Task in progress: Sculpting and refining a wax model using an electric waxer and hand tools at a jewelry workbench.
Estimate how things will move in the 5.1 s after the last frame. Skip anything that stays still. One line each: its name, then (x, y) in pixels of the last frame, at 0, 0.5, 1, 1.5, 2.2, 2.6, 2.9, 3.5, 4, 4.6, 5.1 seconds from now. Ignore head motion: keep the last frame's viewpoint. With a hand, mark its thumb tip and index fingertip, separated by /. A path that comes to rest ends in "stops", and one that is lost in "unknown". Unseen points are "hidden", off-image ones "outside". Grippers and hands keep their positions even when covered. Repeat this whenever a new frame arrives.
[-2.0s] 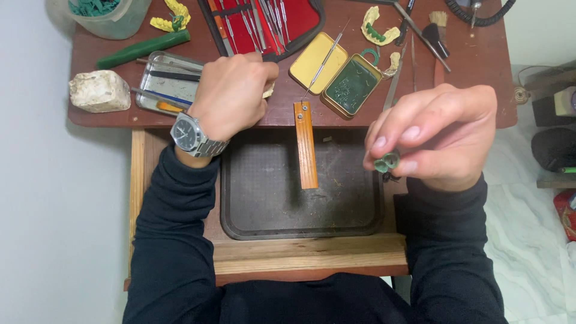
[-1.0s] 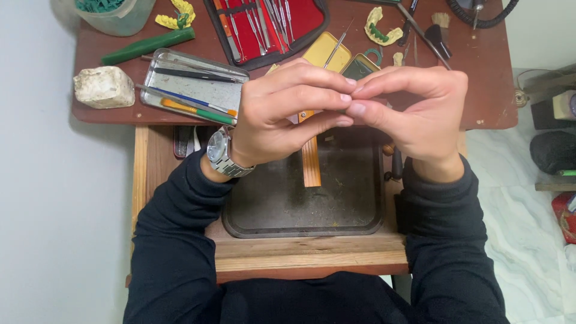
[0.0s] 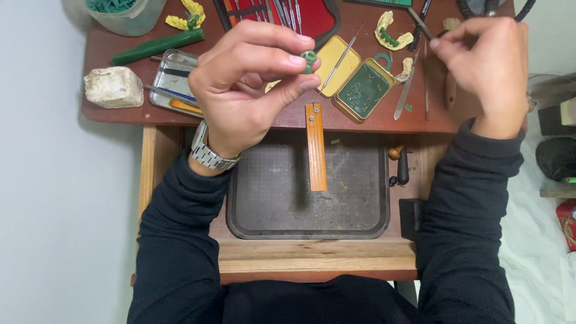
small green wax model: (308, 62) (336, 106) (336, 126) (342, 151) (344, 161) (347, 165) (351, 167) (356, 168) (354, 168) (358, 141) (351, 149)
pointed metal needle file: (426, 81) (433, 80) (508, 59) (436, 147) (413, 155) (409, 159) (407, 164) (402, 172) (435, 159) (429, 146) (422, 155)
left hand: (318, 82)/(299, 65) (339, 125)/(322, 104) (336, 148)/(317, 122) (345, 173)/(325, 150) (345, 185)/(322, 166) (345, 181)/(324, 170) (349, 183)/(330, 172) (351, 181)/(316, 165) (355, 183)/(347, 158) (354, 152)/(346, 140) (353, 171)/(341, 153)
right hand: (439, 48)/(449, 40) (433, 76)/(448, 78) (508, 63)/(517, 52) (439, 156)/(456, 135) (414, 154)/(424, 144) (412, 162)/(418, 155) (411, 165)/(418, 158) (402, 169)/(411, 164) (430, 162)/(444, 148) (422, 146)/(436, 135) (416, 155)/(426, 146)

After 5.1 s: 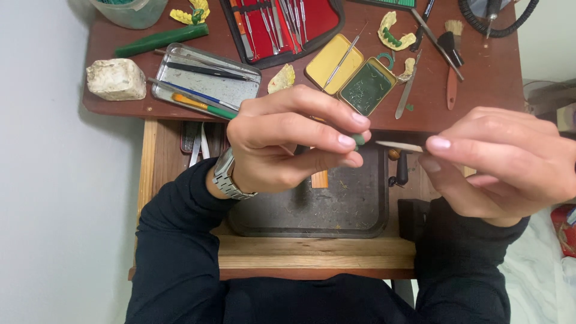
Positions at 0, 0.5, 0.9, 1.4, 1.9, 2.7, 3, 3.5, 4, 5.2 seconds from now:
small green wax model: (357, 141) (349, 149) (354, 151) (355, 153) (356, 153) (358, 156) (357, 157) (358, 160) (359, 158) (354, 159)
pointed metal needle file: (427, 150) (418, 147) (416, 154) (416, 155) (408, 158) (439, 160) (427, 159) (421, 162) (414, 161) (415, 162)
left hand: (358, 164)/(347, 144) (352, 173)/(335, 151) (352, 177)/(337, 155) (354, 177)/(339, 158) (355, 176)/(338, 158) (355, 178)/(336, 156) (355, 182)/(342, 160) (356, 183)/(341, 163) (357, 182)/(341, 165) (353, 182)/(334, 164)
right hand: (420, 151)/(430, 141) (411, 151)/(423, 145) (415, 154)/(420, 156) (417, 159)/(422, 158) (406, 163)/(413, 161) (431, 160)/(444, 160) (426, 165)/(431, 163) (419, 166)/(422, 165) (410, 165)/(417, 161) (410, 165)/(418, 163)

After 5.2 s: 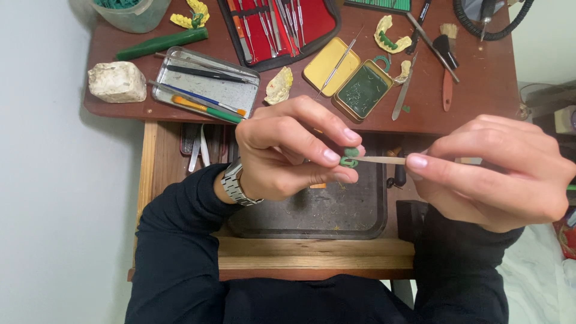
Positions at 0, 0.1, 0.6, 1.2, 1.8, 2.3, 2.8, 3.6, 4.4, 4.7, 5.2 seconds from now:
small green wax model: (350, 157) (351, 159) (351, 157) (352, 158) (356, 160) (358, 158) (356, 161) (358, 159) (362, 170) stops
pointed metal needle file: (410, 161) (406, 161) (402, 159) (418, 164) (405, 162) (401, 161) (425, 159) (396, 161) (429, 171) (410, 172) (416, 170)
left hand: (349, 180)/(330, 162) (350, 181)/(330, 163) (349, 178)/(330, 162) (349, 181)/(334, 160) (353, 180)/(327, 163) (356, 180)/(331, 163) (353, 184)/(328, 165) (355, 182)/(330, 164) (360, 192)/(331, 171) (360, 190)/(334, 171) (361, 183)/(326, 159)
right hand: (405, 164)/(413, 162) (401, 163)/(408, 160) (394, 163)/(401, 157) (414, 169)/(419, 165) (399, 166)/(405, 161) (395, 169)/(400, 160) (422, 163)/(430, 156) (392, 169)/(398, 161) (429, 182)/(430, 176) (422, 182)/(414, 170) (420, 181)/(413, 170)

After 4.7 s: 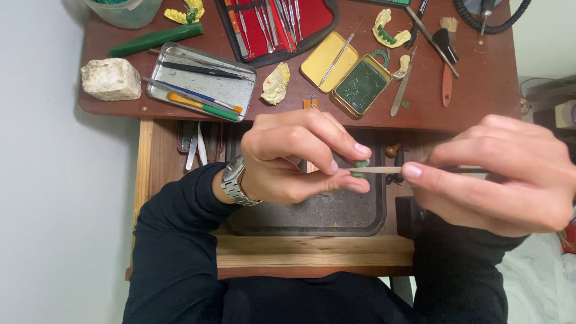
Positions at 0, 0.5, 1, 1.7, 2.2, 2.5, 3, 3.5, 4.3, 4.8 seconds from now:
small green wax model: (360, 168) (360, 166) (357, 169) (355, 169) (352, 154) (348, 152) (345, 140) (347, 143) (345, 158) (347, 160)
pointed metal needle file: (409, 170) (415, 169) (436, 172) (423, 169) (444, 160) (437, 157) (427, 158) (410, 160) stops
left hand: (358, 189)/(330, 171) (358, 183)/(322, 158) (354, 188)/(323, 144) (352, 191)/(324, 151) (355, 173)/(339, 157) (352, 166)/(338, 148) (344, 157)/(331, 136) (345, 167)/(333, 156) (347, 182)/(328, 163) (348, 182)/(330, 158)
right hand: (421, 180)/(413, 169) (419, 179)/(412, 169) (439, 182)/(438, 177) (422, 182)/(416, 171) (431, 161)/(447, 163) (427, 160)/(440, 159) (425, 168)/(429, 161) (405, 163)/(411, 161) (413, 169)/(413, 164) (409, 164)/(409, 162)

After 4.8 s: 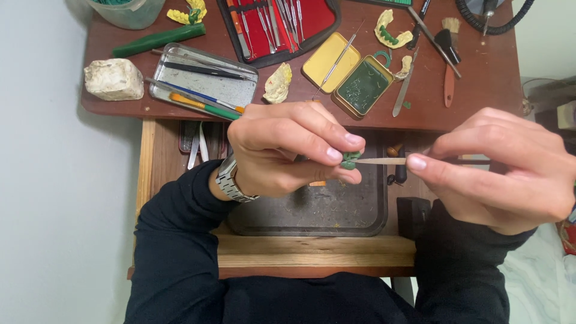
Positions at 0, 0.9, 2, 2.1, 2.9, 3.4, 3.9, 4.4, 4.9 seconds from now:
small green wax model: (350, 160) (360, 161) (356, 162) (356, 162) (359, 165) stops
pointed metal needle file: (414, 161) (407, 163) (425, 161) (423, 161) (413, 156) (412, 157) (407, 157) (428, 161) (410, 159)
left hand: (350, 182)/(333, 159) (354, 179)/(328, 163) (358, 181)/(346, 160) (358, 182)/(347, 161) (360, 182)/(349, 164) stops
right hand: (412, 165)/(412, 162) (420, 178)/(410, 167) (428, 163)/(429, 157) (423, 161)/(426, 154) (418, 159)/(418, 146) (422, 168)/(415, 149) (413, 166)/(409, 149) (435, 163)/(436, 148) (421, 168)/(415, 150)

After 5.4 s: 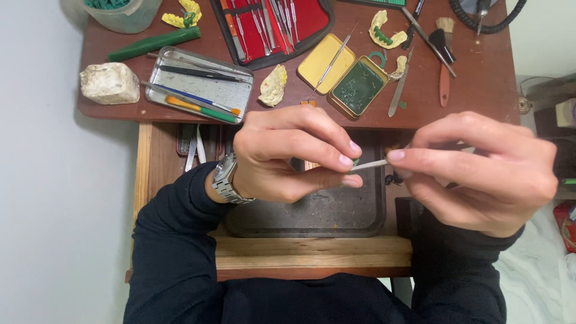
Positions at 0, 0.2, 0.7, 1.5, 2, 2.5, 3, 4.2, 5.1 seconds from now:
pointed metal needle file: (396, 160) (388, 163) (416, 156) (389, 167) (414, 159) (405, 161) (395, 165) (421, 161) (394, 163)
right hand: (404, 171)/(398, 154) (399, 173)/(394, 156) (426, 159)/(423, 146) (405, 174)/(399, 158) (427, 164)/(421, 149) (416, 172)/(409, 154) (412, 173)/(403, 156) (431, 166)/(425, 147) (410, 168)/(401, 150)

